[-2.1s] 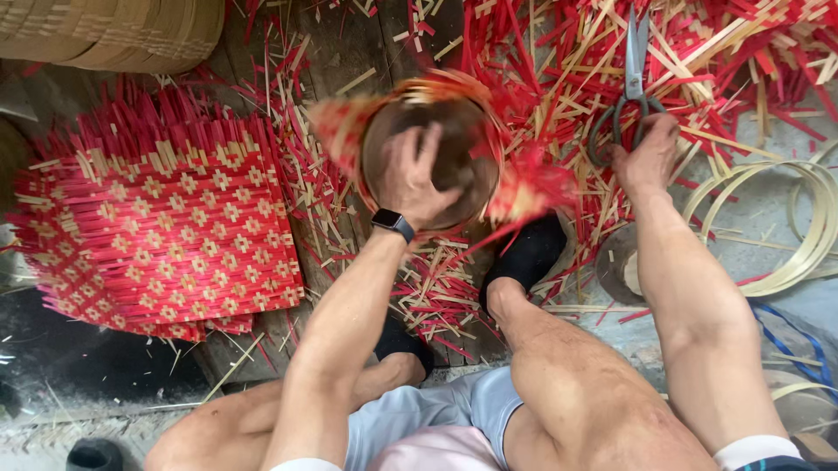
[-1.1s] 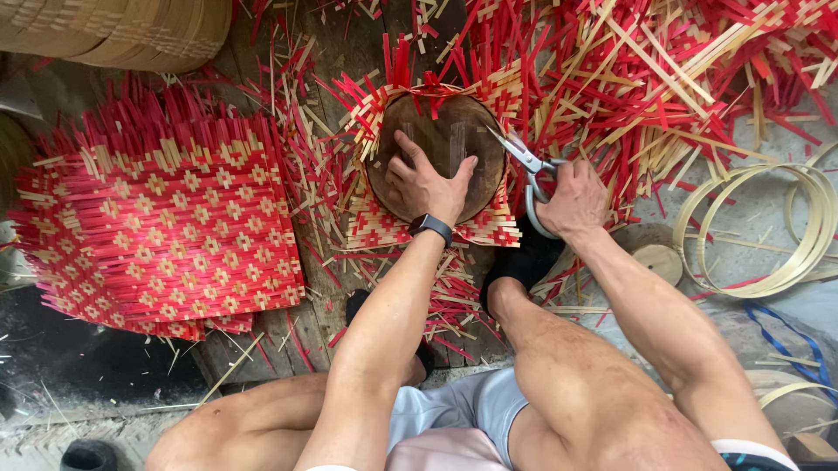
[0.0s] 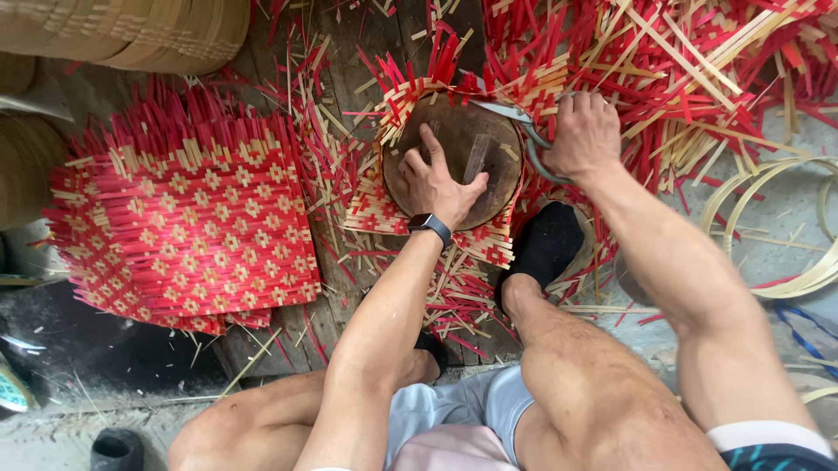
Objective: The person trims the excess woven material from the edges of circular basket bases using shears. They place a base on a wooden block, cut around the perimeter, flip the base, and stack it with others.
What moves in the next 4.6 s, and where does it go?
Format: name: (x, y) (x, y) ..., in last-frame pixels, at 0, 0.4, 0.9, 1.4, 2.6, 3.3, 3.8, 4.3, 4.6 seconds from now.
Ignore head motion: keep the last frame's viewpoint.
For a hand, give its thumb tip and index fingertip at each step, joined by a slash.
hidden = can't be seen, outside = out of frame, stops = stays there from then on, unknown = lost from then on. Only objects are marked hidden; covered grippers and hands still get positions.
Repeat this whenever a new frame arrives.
metal shears: (526, 120) (514, 113) (513, 113) (496, 114) (533, 125) (501, 125) (502, 118) (506, 122) (529, 128)
round red woven basket tray: (452, 161) (454, 168) (453, 175) (448, 177) (441, 177) (441, 180) (446, 178) stops
round dark wooden block with two feet: (452, 161) (454, 168) (453, 175) (448, 177) (441, 177) (441, 180) (446, 178) stops
red woven offcut strip: (530, 85) (534, 79) (527, 77) (520, 77) (565, 138) (558, 161) (557, 160) (555, 159) (605, 131)
left hand: (482, 181)/(423, 123) (479, 190)/(432, 122) (466, 207)/(452, 130) (447, 219)/(467, 143) (476, 187)/(429, 141) (469, 204)/(446, 143) (471, 207)/(417, 150) (459, 222)/(436, 146) (448, 227)/(451, 151)
right hand: (548, 136)/(578, 106) (542, 133)/(574, 100) (540, 133)/(560, 107) (536, 129)/(547, 96) (570, 126)/(576, 112) (547, 115)/(548, 107) (561, 118)/(559, 109) (554, 119)/(551, 108) (532, 141)/(556, 116)

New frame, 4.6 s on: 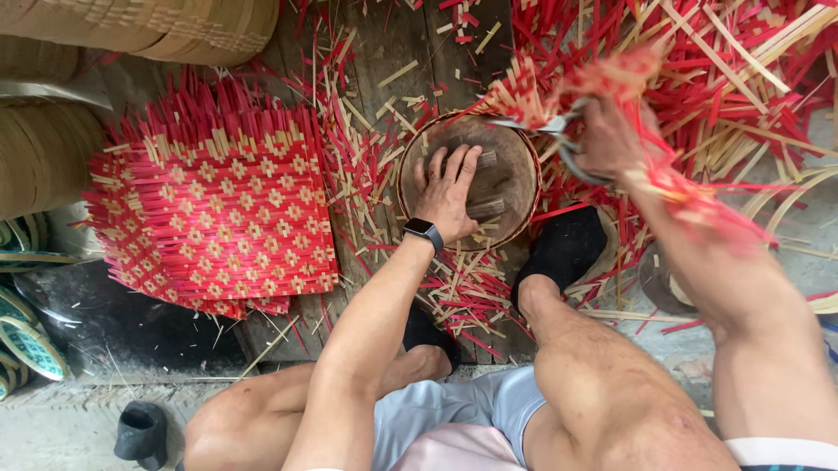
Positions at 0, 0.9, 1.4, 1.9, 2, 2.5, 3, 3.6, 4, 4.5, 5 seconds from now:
metal shears: (555, 126) (589, 104) (628, 220) (707, 53) (660, 92) (615, 126) stops
round red woven basket tray: (469, 181) (463, 181) (463, 183) (463, 183) (463, 183) (467, 192) (462, 184) (462, 189) (463, 184) (459, 156) (424, 128)
round dark wooden block with two feet: (469, 181) (463, 181) (463, 183) (463, 183) (463, 183) (466, 192) (462, 184) (462, 189) (464, 183) (459, 156) (459, 124)
red woven offcut strip: (635, 131) (603, 72) (682, 78) hidden hidden hidden hidden hidden hidden hidden hidden
left hand: (469, 224)/(476, 146) (474, 229)/(475, 153) (476, 227)/(473, 151) (487, 208)/(469, 141) (475, 175)/(455, 125) (487, 128)/(481, 119) (430, 134)/(422, 131) (408, 189)/(397, 194) (406, 209)/(401, 212) (451, 228)/(447, 232) (435, 212)/(406, 194)
right hand: (558, 139)/(584, 115) (615, 121)/(631, 118) (607, 234)/(628, 229) (689, 63)/(714, 72) (648, 106)/(665, 103) (522, 176)/(531, 170) (524, 194)/(529, 192) (524, 200)/(527, 200) (527, 192)/(532, 187) (523, 186)/(533, 183) (452, 179)/(494, 114)

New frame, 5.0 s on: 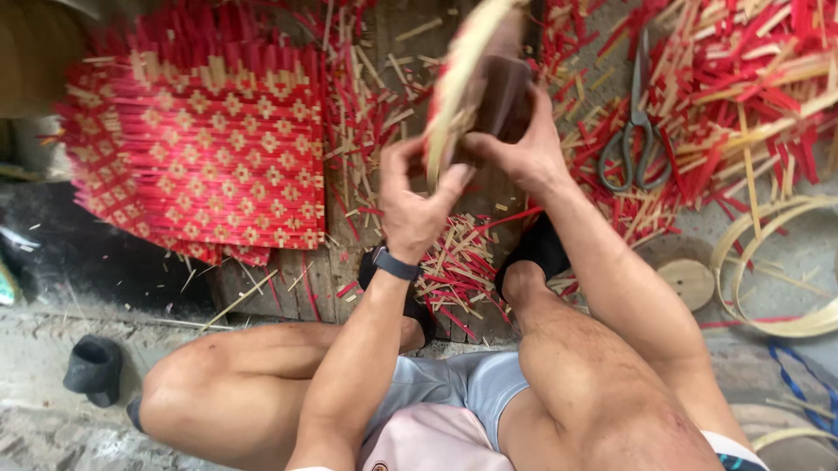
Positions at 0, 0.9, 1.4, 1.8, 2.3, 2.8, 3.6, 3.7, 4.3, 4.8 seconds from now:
round red woven basket tray: (461, 81) (443, 90) (461, 82) outside outside hidden hidden hidden hidden hidden
round dark wooden block with two feet: (495, 85) (458, 100) (443, 107) (443, 107) (443, 107) (443, 107) (443, 107) (443, 107) (443, 107) hidden
square red woven mat: (223, 137) (223, 137) (223, 137) (223, 137) (223, 137) (223, 137) (222, 138) (219, 140) (167, 128) (479, 94)
left hand: (454, 172)/(426, 150) (373, 125)/(367, 112) (428, 170)/(448, 153) outside outside unknown
right hand: (475, 143)/(524, 85) (527, 162)/(495, 171) (526, 182)/(531, 175) (529, 182)/(532, 178) (531, 184)/(534, 180) (532, 184)/(535, 181) (537, 188)/(539, 183) (538, 188)/(541, 183) (545, 175)/(544, 175) (547, 121)/(554, 113)

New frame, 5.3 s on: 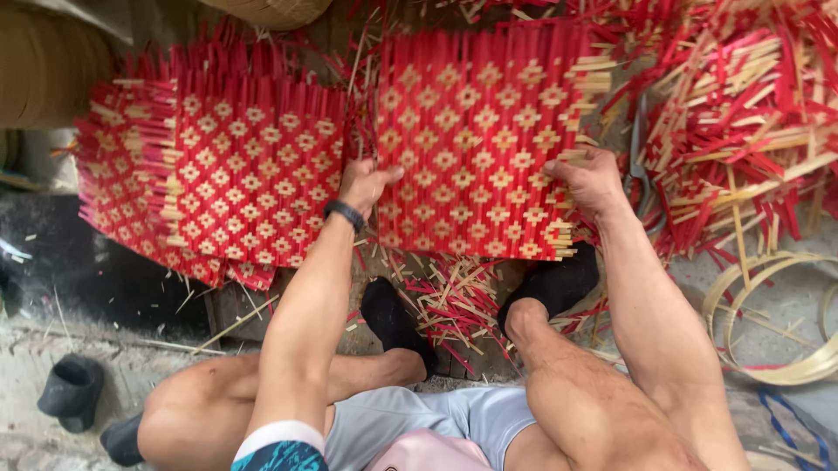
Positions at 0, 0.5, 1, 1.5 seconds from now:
square red woven mat: (482, 144) (499, 145) (472, 142) (469, 343)
thin bamboo hoop: (775, 318) (775, 318) (827, 338) outside
left hand: (402, 169)/(393, 169) (406, 171)/(401, 157) (396, 165)/(369, 145) (587, 316)/(619, 298)
right hand: (546, 163)/(557, 151) (579, 172)/(598, 152) (724, 338)/(730, 339) (694, 348)/(714, 331)

